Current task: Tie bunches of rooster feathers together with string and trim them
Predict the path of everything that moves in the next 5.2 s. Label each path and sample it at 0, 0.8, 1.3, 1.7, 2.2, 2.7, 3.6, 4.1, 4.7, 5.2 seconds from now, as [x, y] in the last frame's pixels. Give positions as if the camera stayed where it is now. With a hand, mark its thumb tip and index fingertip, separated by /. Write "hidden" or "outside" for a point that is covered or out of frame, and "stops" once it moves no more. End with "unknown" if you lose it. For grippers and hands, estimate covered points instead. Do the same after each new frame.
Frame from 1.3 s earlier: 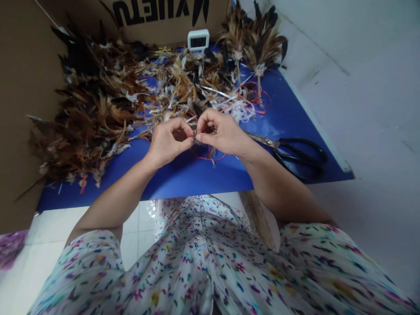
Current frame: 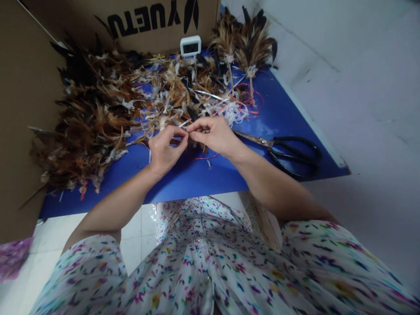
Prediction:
small brown feather tuft: [188, 136] [189, 136] [189, 136] [189, 137] [190, 138] [190, 136] [188, 134] [189, 132] [187, 128] [179, 102]
left hand: [186, 135]/[185, 136] [187, 134]/[183, 134] [190, 134]/[181, 133] [190, 134]/[180, 133] [191, 135]/[180, 133] [190, 132]/[175, 131] [184, 127]/[169, 127] [183, 127]/[169, 126] [191, 126]/[188, 141] [182, 121]/[177, 131]
right hand: [188, 136]/[186, 134] [190, 135]/[189, 137] [190, 135]/[191, 137] [191, 134]/[190, 137] [191, 134]/[192, 137] [193, 134]/[194, 137] [196, 134]/[197, 136] [197, 134]/[197, 135] [194, 132]/[192, 137] [200, 117]/[196, 115]

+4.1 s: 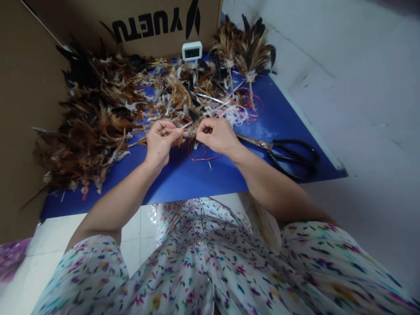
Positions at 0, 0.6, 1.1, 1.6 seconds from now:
small brown feather tuft: [190, 134] [189, 130] [181, 105] hidden
left hand: [184, 128]/[171, 128] [192, 128]/[189, 142] [184, 123]/[179, 132] unknown
right hand: [198, 135]/[199, 137] [195, 134]/[193, 138] [202, 119]/[198, 118] [202, 122]/[198, 123]

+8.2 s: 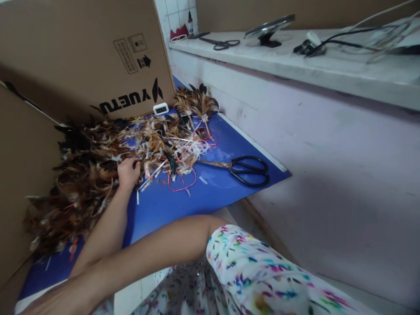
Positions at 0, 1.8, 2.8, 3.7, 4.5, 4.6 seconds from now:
left hand: [138, 163]/[139, 162] [136, 162]/[137, 163] [129, 136]/[129, 131] [133, 118]/[128, 120] [152, 151]/[153, 149] [150, 150]/[152, 145]

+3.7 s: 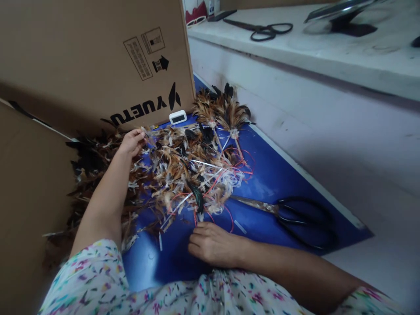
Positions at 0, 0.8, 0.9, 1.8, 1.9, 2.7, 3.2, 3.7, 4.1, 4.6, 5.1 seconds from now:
black-handled scissors: [289, 214] [289, 214] [289, 214] [285, 212] [285, 210] [299, 192] [297, 199] stops
bunch of long black feathers: [207, 135] [207, 135] [207, 135] [207, 135] [207, 135] [207, 135] [207, 135] [207, 135] [207, 135] [211, 135] [220, 124]
left hand: [148, 134]/[143, 136] [175, 187]/[175, 179] [172, 184]/[173, 174] [246, 277]/[251, 247] [244, 273]/[250, 246] [216, 234]/[225, 232] [195, 205]/[195, 196] [199, 206]/[198, 195] [199, 209]/[202, 204] [199, 209]/[203, 205] [195, 207]/[198, 202]
right hand: [191, 251]/[196, 251] [189, 245]/[195, 246] [190, 244]/[195, 245] [276, 218]/[271, 208] [278, 217]/[274, 208] [265, 180]/[266, 176] [236, 152]/[235, 149] [222, 148]/[218, 147] [211, 147]/[213, 148] [215, 142]/[216, 141] [213, 150]/[213, 145]

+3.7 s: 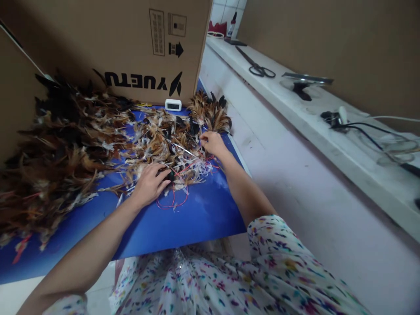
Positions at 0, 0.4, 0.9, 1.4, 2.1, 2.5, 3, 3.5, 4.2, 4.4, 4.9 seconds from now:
bunch of long black feathers: [194, 129] [194, 129] [197, 130] [208, 119] [178, 149] [183, 150] [181, 149] [179, 150] [173, 146] [173, 147] [182, 149]
left hand: [168, 180]/[171, 172] [168, 181]/[172, 179] [169, 181]/[172, 180] [166, 177]/[169, 175] [168, 182]/[164, 187] [170, 184]/[165, 186] [171, 186]/[164, 186] [173, 188]/[165, 187] [167, 184]/[162, 185] [167, 184]/[162, 186] [170, 190]/[166, 177]
right hand: [202, 141]/[199, 140] [195, 138]/[195, 140] [199, 136]/[200, 136] [196, 137]/[197, 132] [170, 164]/[173, 166] [174, 159]/[179, 164] [177, 155]/[185, 158] [168, 164]/[177, 160] [195, 151]/[197, 150] [168, 173]/[174, 174] [168, 169]/[173, 178]

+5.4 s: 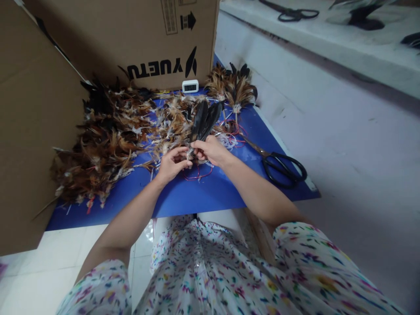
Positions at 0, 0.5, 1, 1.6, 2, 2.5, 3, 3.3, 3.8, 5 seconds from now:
bunch of long black feathers: [203, 123] [204, 122] [204, 116] [203, 118] [202, 120] [201, 123] [205, 124] [205, 124] [202, 123] [174, 109]
left hand: [194, 163]/[188, 151] [193, 161]/[187, 154] [190, 155]/[189, 158] [191, 160]/[194, 155] [190, 160]/[188, 160] [187, 156]/[186, 166] [189, 156]/[190, 162] [189, 158]/[191, 161] [188, 154]/[188, 162] [171, 142]/[175, 147]
right hand: [190, 145]/[195, 150] [188, 148]/[193, 153] [188, 150]/[193, 156] [185, 144]/[194, 149] [184, 148]/[192, 152] [181, 156]/[189, 156] [185, 142]/[195, 149] [185, 141]/[194, 147] [182, 147]/[189, 151] [190, 147]/[189, 143]

